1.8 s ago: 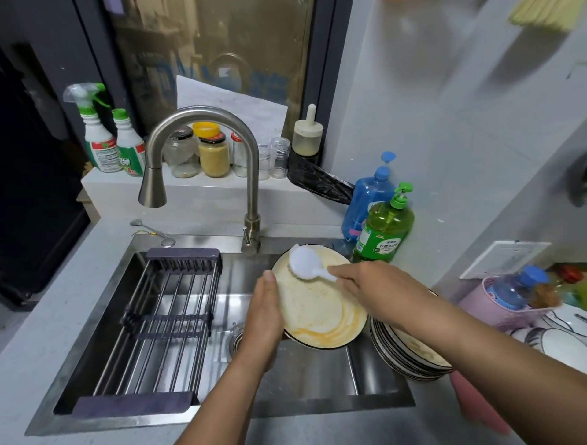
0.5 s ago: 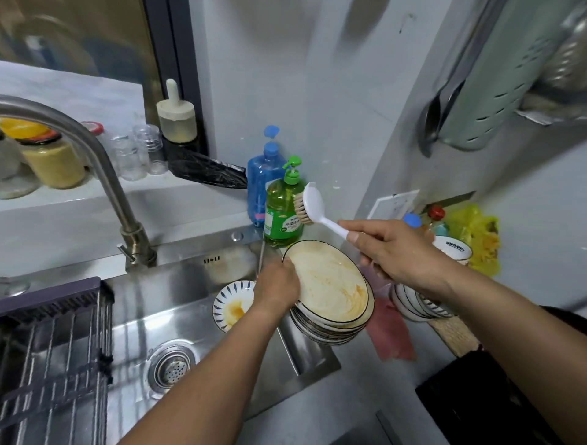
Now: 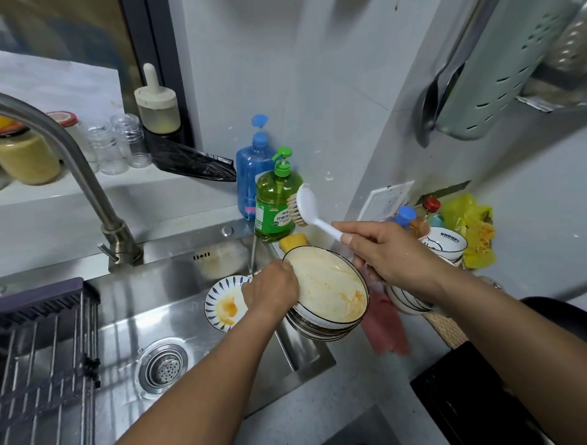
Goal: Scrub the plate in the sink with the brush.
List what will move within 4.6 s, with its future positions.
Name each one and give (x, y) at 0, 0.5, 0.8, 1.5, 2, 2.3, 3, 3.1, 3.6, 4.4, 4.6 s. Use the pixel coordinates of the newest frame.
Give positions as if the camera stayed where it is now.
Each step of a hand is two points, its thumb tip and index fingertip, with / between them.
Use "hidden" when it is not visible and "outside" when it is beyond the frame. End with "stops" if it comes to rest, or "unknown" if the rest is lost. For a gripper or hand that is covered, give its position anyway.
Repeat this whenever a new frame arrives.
white plate with blue petal pattern: (229, 303) (229, 303) (229, 303) (236, 305) (224, 308) (203, 287) (145, 308) (136, 314) (137, 316) (143, 319) (134, 315)
white dish brush with grey handle: (327, 228) (317, 228) (296, 227) (232, 221) (224, 215) (203, 235) (150, 335) (155, 340) (146, 337) (200, 281) (186, 346)
left hand: (280, 262)/(283, 272) (290, 251)/(287, 265) (248, 256)/(255, 264) (221, 321)/(222, 325) (212, 328)/(208, 322) (188, 315)/(183, 302) (134, 371)/(146, 318) (122, 384)/(142, 324) (133, 385)/(139, 325) (142, 380)/(133, 324) (119, 341)/(112, 326)
right hand: (343, 234)/(330, 223) (332, 232)/(320, 222) (311, 229)/(298, 219) (246, 222)/(232, 216) (241, 216)/(226, 210) (218, 233)/(205, 227) (163, 327)/(143, 322) (166, 332)/(141, 323) (161, 335)/(128, 323) (219, 279)/(217, 281) (198, 344)/(195, 343)

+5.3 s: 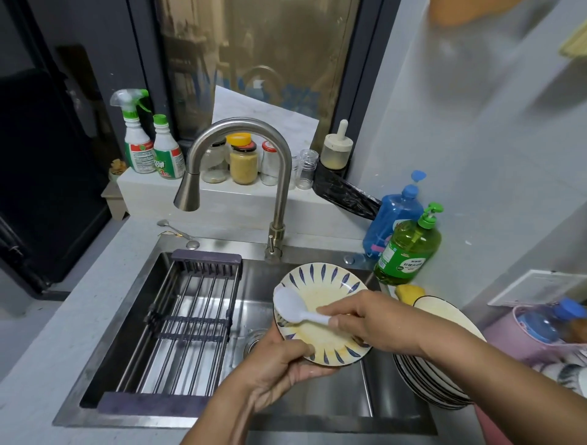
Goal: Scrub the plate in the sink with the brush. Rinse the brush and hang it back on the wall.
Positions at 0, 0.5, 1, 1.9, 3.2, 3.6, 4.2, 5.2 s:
white plate with blue petal pattern: (324, 312) (311, 310) (310, 305) (323, 298) (459, 330) (458, 339) (458, 341) (443, 337)
white dish brush with grey handle: (315, 317) (367, 303) (364, 296) (356, 331) (496, 271) (501, 275) (482, 276) (352, 275)
left hand: (317, 360)/(322, 322) (289, 309)/(298, 308) (295, 311)/(297, 300) (294, 291)/(305, 292) (428, 293)/(421, 302) (430, 305)/(414, 304) (435, 313)/(410, 305) (284, 299)/(281, 290)
right hand: (328, 317)/(314, 310) (382, 304)/(365, 299) (381, 294)/(376, 297) (368, 331)/(354, 330) (505, 287)/(491, 268) (511, 294)/(499, 274) (490, 293)/(478, 273) (361, 285)/(349, 280)

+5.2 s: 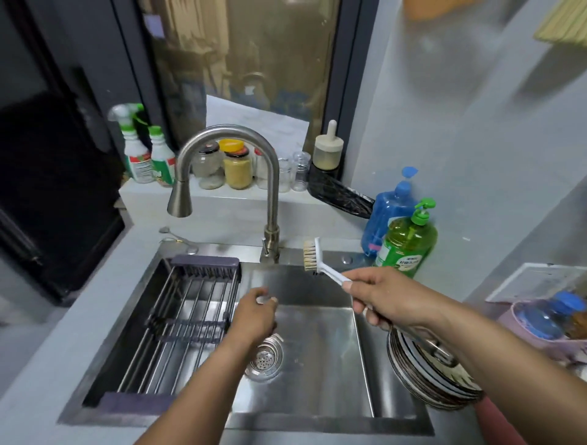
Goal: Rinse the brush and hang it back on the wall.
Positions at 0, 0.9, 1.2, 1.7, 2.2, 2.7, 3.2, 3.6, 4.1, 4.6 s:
white dish brush with grey handle: (334, 273) (300, 263) (302, 261) (278, 263) (257, 269) (258, 272) (278, 300) (289, 304) (292, 297) (296, 302)
curved steel faucet spout: (229, 131) (229, 131) (229, 131) (229, 131) (238, 135) (239, 142) (275, 154) stops
left hand: (273, 299)/(271, 290) (259, 248)/(270, 236) (262, 251)/(269, 240) (204, 229)/(204, 214) (176, 210)/(182, 181) (161, 209)/(188, 197) (237, 239)/(261, 226) (239, 283)/(249, 282) (234, 306)/(243, 299) (247, 294)/(258, 294)
right hand: (343, 283)/(332, 279) (309, 269)/(301, 273) (309, 265)/(303, 269) (287, 266)/(281, 272) (263, 270)/(259, 278) (264, 272)/(262, 279) (288, 298)/(286, 313) (298, 302)/(296, 314) (299, 294)/(294, 309) (299, 297)/(293, 314)

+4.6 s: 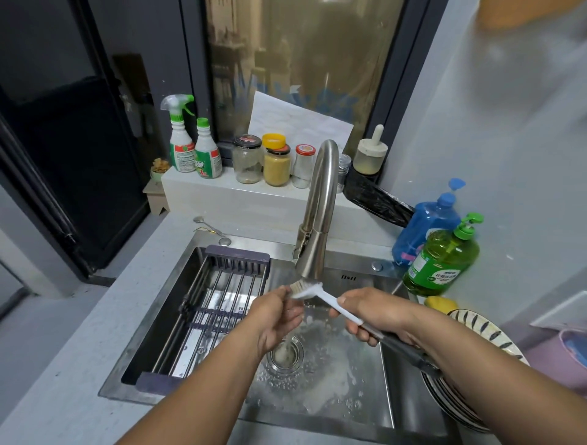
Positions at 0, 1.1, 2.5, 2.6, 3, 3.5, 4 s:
white dish brush with grey handle: (338, 306) (329, 323) (304, 301) (302, 299) (290, 282) (273, 281) (259, 308)
left hand: (285, 291)/(296, 292) (307, 303)/(299, 289) (305, 294)/(298, 285) (300, 284)/(296, 284) (284, 271)/(287, 276) (231, 255)/(242, 261) (227, 304)/(242, 323)
right hand: (341, 301)/(333, 317) (326, 326)/(320, 332) (304, 311)/(298, 307) (300, 308)/(294, 304) (293, 294)/(294, 308) (305, 313)/(305, 300) (288, 293)/(289, 288)

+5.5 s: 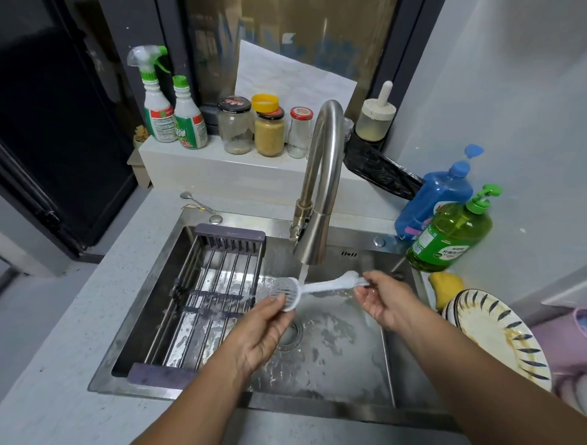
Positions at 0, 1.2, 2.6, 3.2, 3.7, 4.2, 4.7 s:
white dish brush with grey handle: (326, 285) (329, 296) (418, 207) (586, 138) outside outside outside
left hand: (287, 305)/(294, 299) (283, 289)/(295, 294) (401, 256)/(408, 245) outside outside outside outside
right hand: (361, 276)/(358, 281) (348, 311)/(340, 309) (420, 239)/(423, 235) outside outside outside outside

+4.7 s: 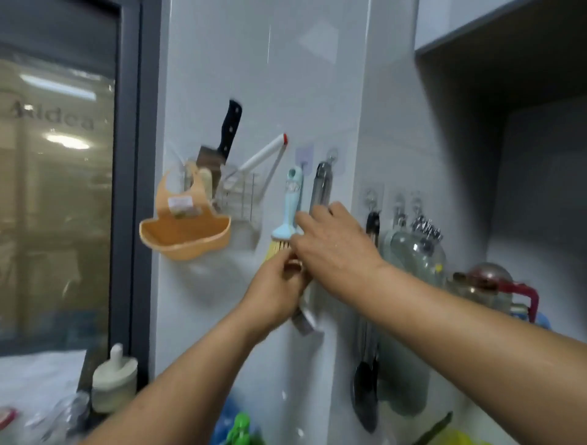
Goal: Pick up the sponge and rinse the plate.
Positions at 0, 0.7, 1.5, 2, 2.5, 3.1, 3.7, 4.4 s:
white dish brush with grey handle: (310, 261) (304, 321) stops
left hand: (307, 268)/(313, 261) outside outside outside outside outside outside outside
right hand: (303, 241)/(297, 239) outside outside outside outside outside outside outside

